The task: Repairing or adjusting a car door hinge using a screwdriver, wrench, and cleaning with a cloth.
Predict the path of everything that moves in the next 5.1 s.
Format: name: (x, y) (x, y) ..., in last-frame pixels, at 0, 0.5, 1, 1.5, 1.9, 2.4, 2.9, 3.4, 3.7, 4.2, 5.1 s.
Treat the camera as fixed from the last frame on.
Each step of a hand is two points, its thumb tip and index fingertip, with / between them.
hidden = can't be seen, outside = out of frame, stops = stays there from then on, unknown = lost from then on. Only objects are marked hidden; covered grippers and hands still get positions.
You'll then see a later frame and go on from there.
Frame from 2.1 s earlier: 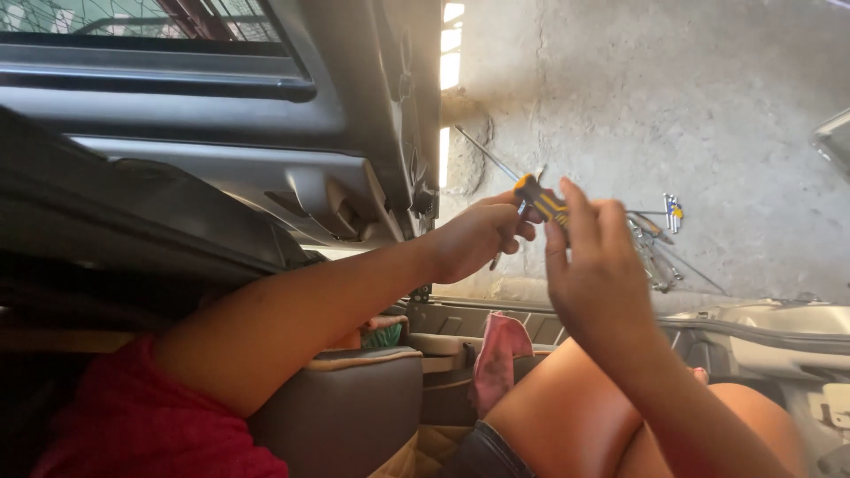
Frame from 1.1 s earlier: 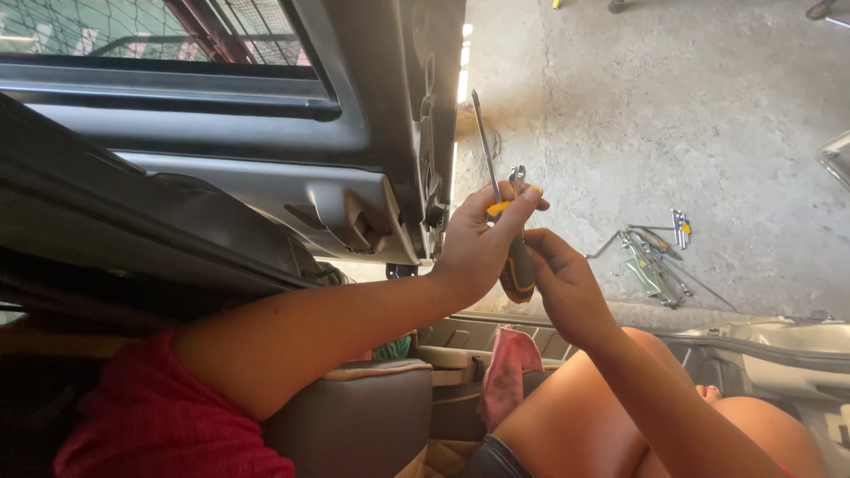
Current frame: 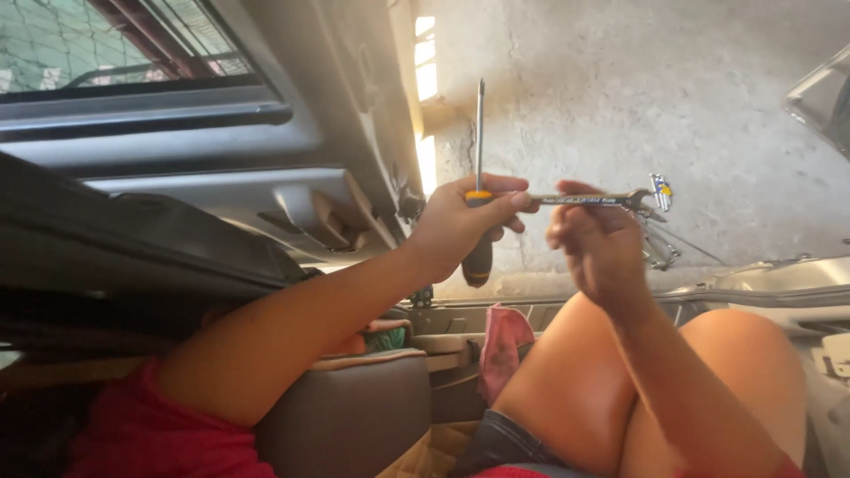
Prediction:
black and yellow screwdriver: (478, 195) (412, 164) (295, 141) (270, 114) (274, 112) (279, 113) (277, 112) (281, 113) (278, 113) (286, 111) (285, 118)
silver combination wrench: (591, 200) (571, 176) (424, 162) (398, 140) (402, 123) (401, 124) (401, 122) (402, 123) (398, 125) (400, 126) (413, 105)
left hand: (524, 195)/(524, 190) (472, 139)/(468, 140) (305, 87)/(307, 75) (270, 63)/(221, 17) (271, 58)/(224, 18) (280, 58)/(225, 19) (280, 59)/(226, 21) (283, 61)/(226, 23) (281, 61)/(224, 21) (291, 61)/(227, 19) (291, 65)/(221, 24)
right hand: (570, 211)/(564, 185) (546, 190)/(533, 204) (425, 184)/(412, 191) (400, 164)/(386, 175) (408, 149)/(400, 147) (402, 139)/(401, 148) (403, 130)/(406, 157) (407, 133)/(408, 163) (407, 141)/(408, 180) (399, 143)/(406, 176) (404, 114)/(426, 113)

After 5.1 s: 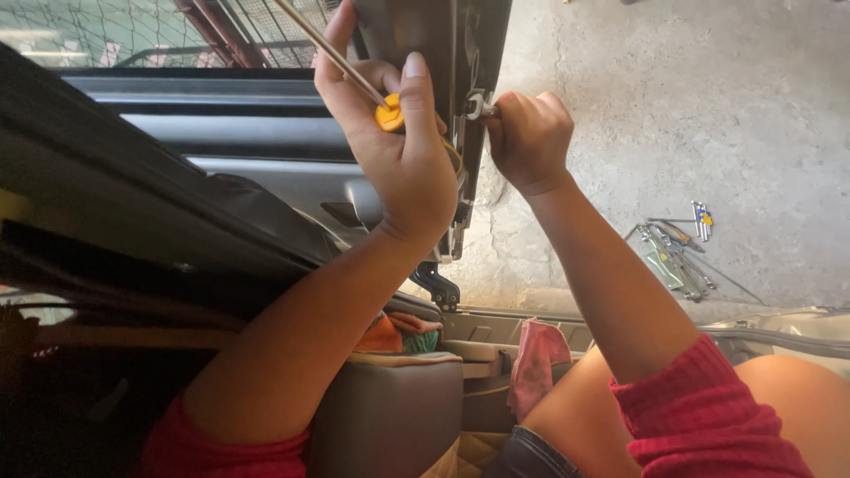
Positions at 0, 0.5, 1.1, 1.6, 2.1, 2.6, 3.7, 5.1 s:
black and yellow screwdriver: (390, 113) (399, 113) (400, 109) (407, 107) (414, 104) (388, 94) (398, 107) (796, 130)
silver combination wrench: (494, 112) (522, 72) (526, 146) (481, 152) (485, 140) (482, 148) (530, 117) hidden
left hand: (408, 61)/(348, 13) (417, 67)/(357, 21) (420, 64)/(357, 16) (427, 63)/(362, 24) (436, 61)/(372, 23) (413, 64)/(365, 34) (422, 70)/(357, 36) (834, 133)/outside
right hand: (486, 120)/(504, 120) (522, 42)/(561, 48) (520, 159)/(504, 184) (478, 162)/(479, 204) (476, 173)/(465, 197) (473, 159)/(487, 205) (521, 97)/(532, 105) (654, 280)/(642, 281)

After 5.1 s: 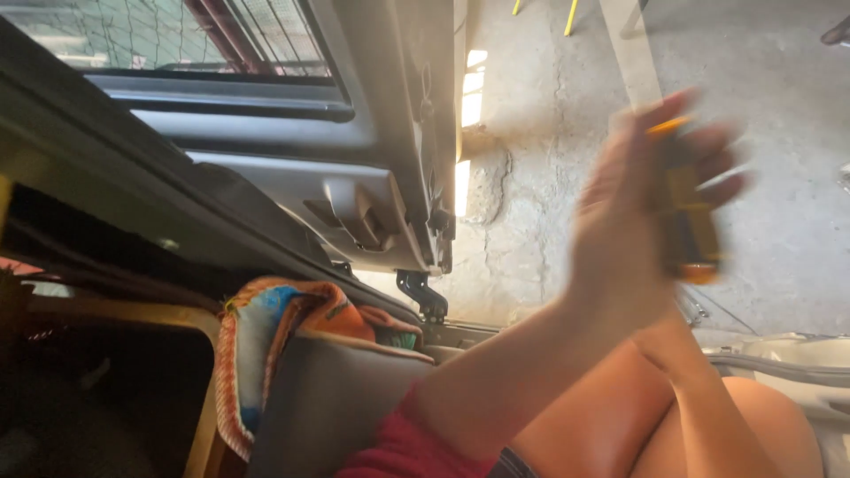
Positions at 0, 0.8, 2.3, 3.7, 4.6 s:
black and yellow screwdriver: (668, 133) (525, 185) (525, 165) (533, 159) (535, 156)
silver combination wrench: hidden hidden (622, 189) (650, 192) (647, 195)
left hand: (692, 135)/(710, 128) (528, 191)/(535, 174) (529, 174)/(526, 150) (528, 168)/(526, 151) (544, 169)/(530, 136)
right hand: (613, 287)/(604, 289) (584, 311)/(581, 309) (594, 197)/(585, 179) (588, 207)/(618, 178) (593, 201)/(611, 163)

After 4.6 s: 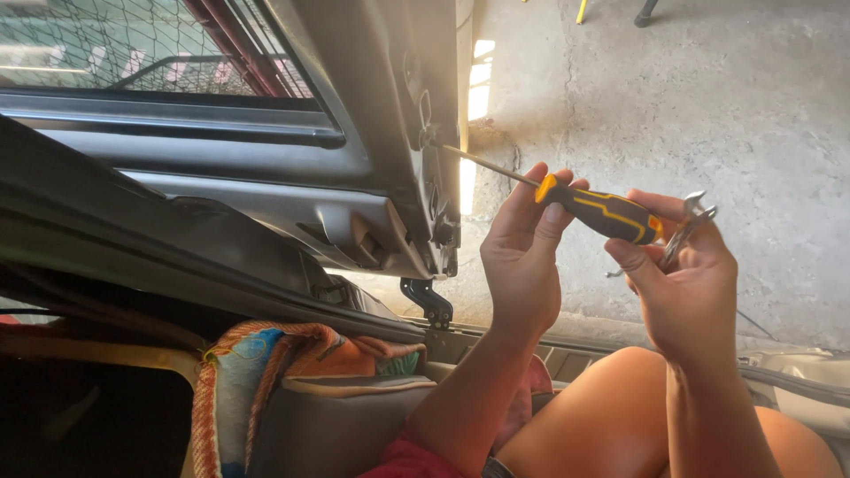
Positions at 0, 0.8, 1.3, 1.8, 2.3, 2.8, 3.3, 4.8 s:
silver combination wrench: (677, 239) (667, 318) (684, 254) (670, 272) (657, 289) (674, 279) (627, 289) (671, 291)
left hand: (559, 208)/(544, 168) (553, 212)/(563, 195) (562, 203)/(558, 174) (570, 213)/(555, 159) (564, 205)/(553, 170) (562, 215)/(550, 168) (554, 208)/(547, 181) (546, 215)/(545, 187)
right hand: (614, 243)/(635, 200) (630, 244)/(628, 255) (636, 223)/(631, 196) (618, 227)/(617, 234) (641, 221)/(621, 208) (602, 238)/(618, 259) (617, 233)/(614, 217) (602, 248)/(618, 264)

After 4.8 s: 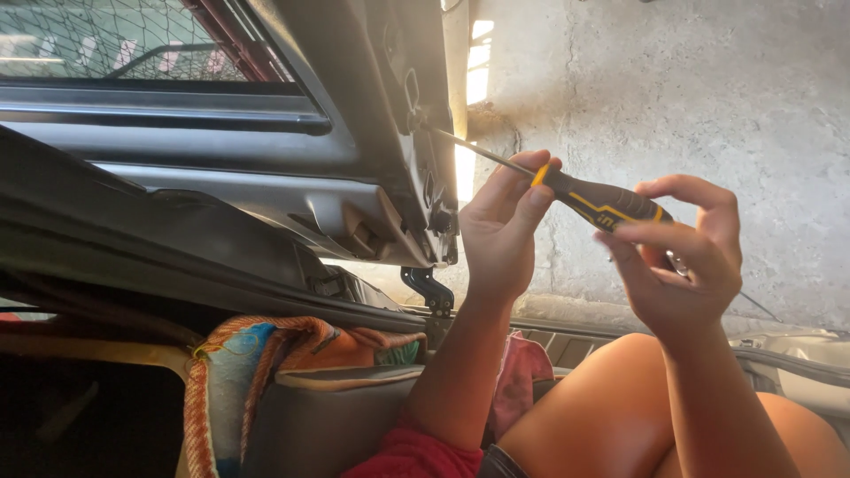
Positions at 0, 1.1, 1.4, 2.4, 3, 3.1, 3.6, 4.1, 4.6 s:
black and yellow screwdriver: (546, 177) (549, 170) (551, 161) (551, 158) (548, 174) (552, 173) (557, 167) (553, 173) (550, 165)
silver combination wrench: (677, 264) (668, 247) (616, 266) (632, 262) (630, 270) (630, 272) (628, 279) (667, 253) (640, 266)
left hand: (545, 187)/(544, 158) (536, 178)/(540, 157) (543, 173)/(546, 149) (544, 172)/(545, 141) (552, 188)/(553, 151) (556, 186)/(553, 152) (557, 181)/(558, 157) (563, 194)/(557, 152) (544, 176)/(546, 150)
right hand: (604, 222)/(621, 237) (613, 216)/(642, 176) (626, 196)/(610, 198) (631, 189)/(630, 155) (647, 209)/(632, 215) (623, 211)/(637, 210) (674, 198)/(615, 201) (635, 226)/(651, 178) (627, 205)/(633, 175)

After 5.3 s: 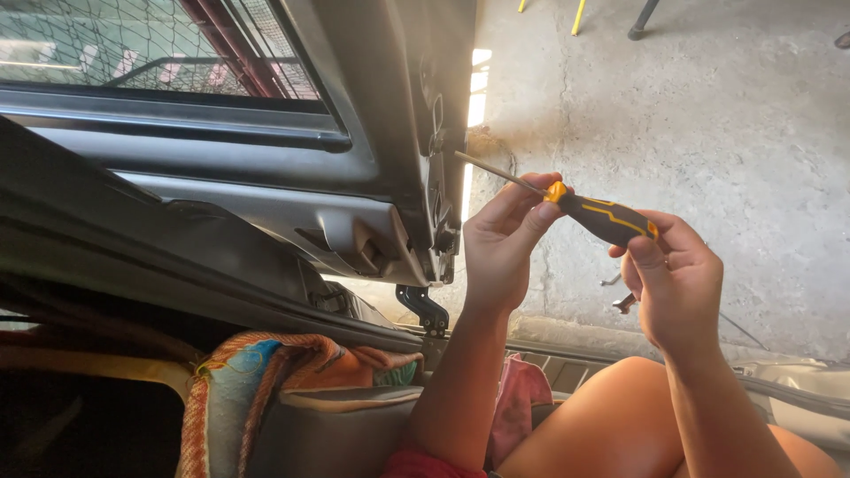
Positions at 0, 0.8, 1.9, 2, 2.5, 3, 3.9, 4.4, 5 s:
silver combination wrench: (636, 296) (659, 275) (675, 273) (657, 275) hidden hidden hidden (617, 288) hidden
left hand: (556, 206)/(555, 180) (550, 207)/(545, 181) (533, 196)/(544, 195) (529, 197)/(537, 190) (535, 193)/(539, 180) (555, 202)/(556, 175) (545, 207)/(553, 182) (547, 195)/(545, 171) (549, 199)/(550, 171)
right hand: (637, 236)/(625, 217) (625, 254)/(645, 213) (599, 263)/(630, 219) (632, 273)/(620, 213) (610, 236)/(627, 208) (637, 225)/(622, 234) (657, 236)/(640, 234) (625, 217)/(610, 202) (621, 222)/(643, 211)

